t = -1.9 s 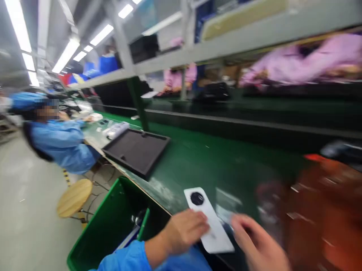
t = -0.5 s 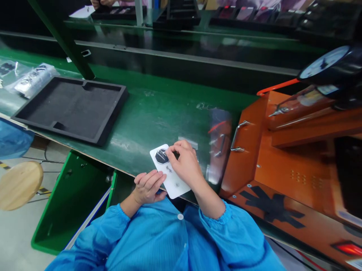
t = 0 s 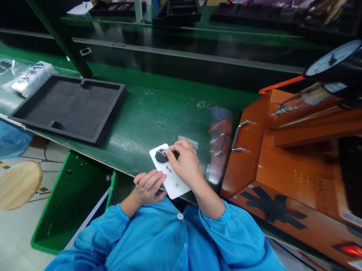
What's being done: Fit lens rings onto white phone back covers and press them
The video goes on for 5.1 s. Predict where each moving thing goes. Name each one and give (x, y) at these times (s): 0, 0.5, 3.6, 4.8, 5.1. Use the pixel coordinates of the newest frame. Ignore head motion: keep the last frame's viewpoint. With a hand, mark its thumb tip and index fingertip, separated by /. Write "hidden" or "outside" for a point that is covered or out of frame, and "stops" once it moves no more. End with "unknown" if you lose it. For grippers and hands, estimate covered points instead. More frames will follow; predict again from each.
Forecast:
white phone back cover: (169, 171) (168, 171) outside (326, 162) (335, 168)
white phone back cover: hidden hidden outside (252, 258) (250, 259)
left hand: (165, 193)/(165, 176) (165, 192)/(164, 175) outside (232, 243)/(253, 257) (229, 240)/(249, 257)
right hand: (168, 150)/(166, 154) (169, 150)/(168, 154) outside (329, 188)/(349, 170) outside

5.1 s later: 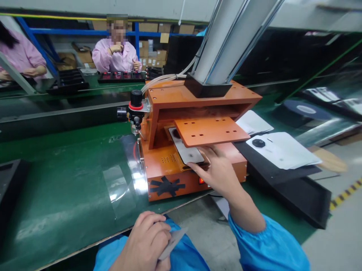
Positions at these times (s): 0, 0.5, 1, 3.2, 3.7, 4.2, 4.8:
white phone back cover: (173, 243) (173, 239) (171, 212) hidden hidden hidden hidden
left hand: (158, 243)/(171, 242) (159, 240)/(171, 239) (160, 221)/(162, 226) (119, 209)/(124, 206) (100, 199)/(104, 198) (111, 186)/(111, 174) (106, 182)/(108, 181)
right hand: (188, 162)/(192, 146) (182, 172)/(190, 154) (229, 185)/(233, 171) unknown

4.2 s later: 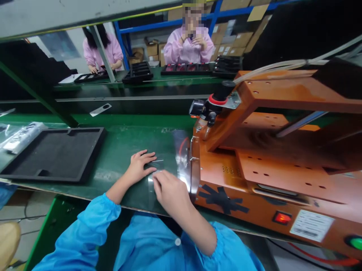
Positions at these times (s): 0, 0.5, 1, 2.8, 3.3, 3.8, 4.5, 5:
white phone back cover: (100, 110) (100, 110) (100, 110) (113, 106) (113, 108) (122, 154) (144, 194) (142, 192)
left hand: (154, 167)/(157, 158) (152, 163)/(153, 163) (153, 165)/(154, 165) (111, 115)/(106, 112) (111, 116)/(107, 116) (113, 157)/(116, 155) (156, 224)/(149, 204) (157, 215)/(153, 206)
right hand: (155, 177)/(154, 180) (157, 162)/(153, 162) (156, 162)/(155, 164) unknown

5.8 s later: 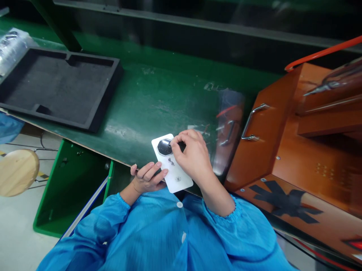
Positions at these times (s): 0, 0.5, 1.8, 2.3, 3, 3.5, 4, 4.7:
white phone back cover: hidden hidden hidden hidden hidden hidden (301, 229) (261, 264)
white phone back cover: (172, 163) (172, 163) (171, 163) (170, 166) outside outside outside outside
left hand: (168, 181)/(165, 172) (167, 180)/(164, 173) (165, 178)/(165, 171) (149, 187)/(156, 171) outside unknown
right hand: (175, 143)/(172, 146) (174, 143)/(172, 146) (184, 170)/(180, 161) (185, 196)/(172, 184) unknown

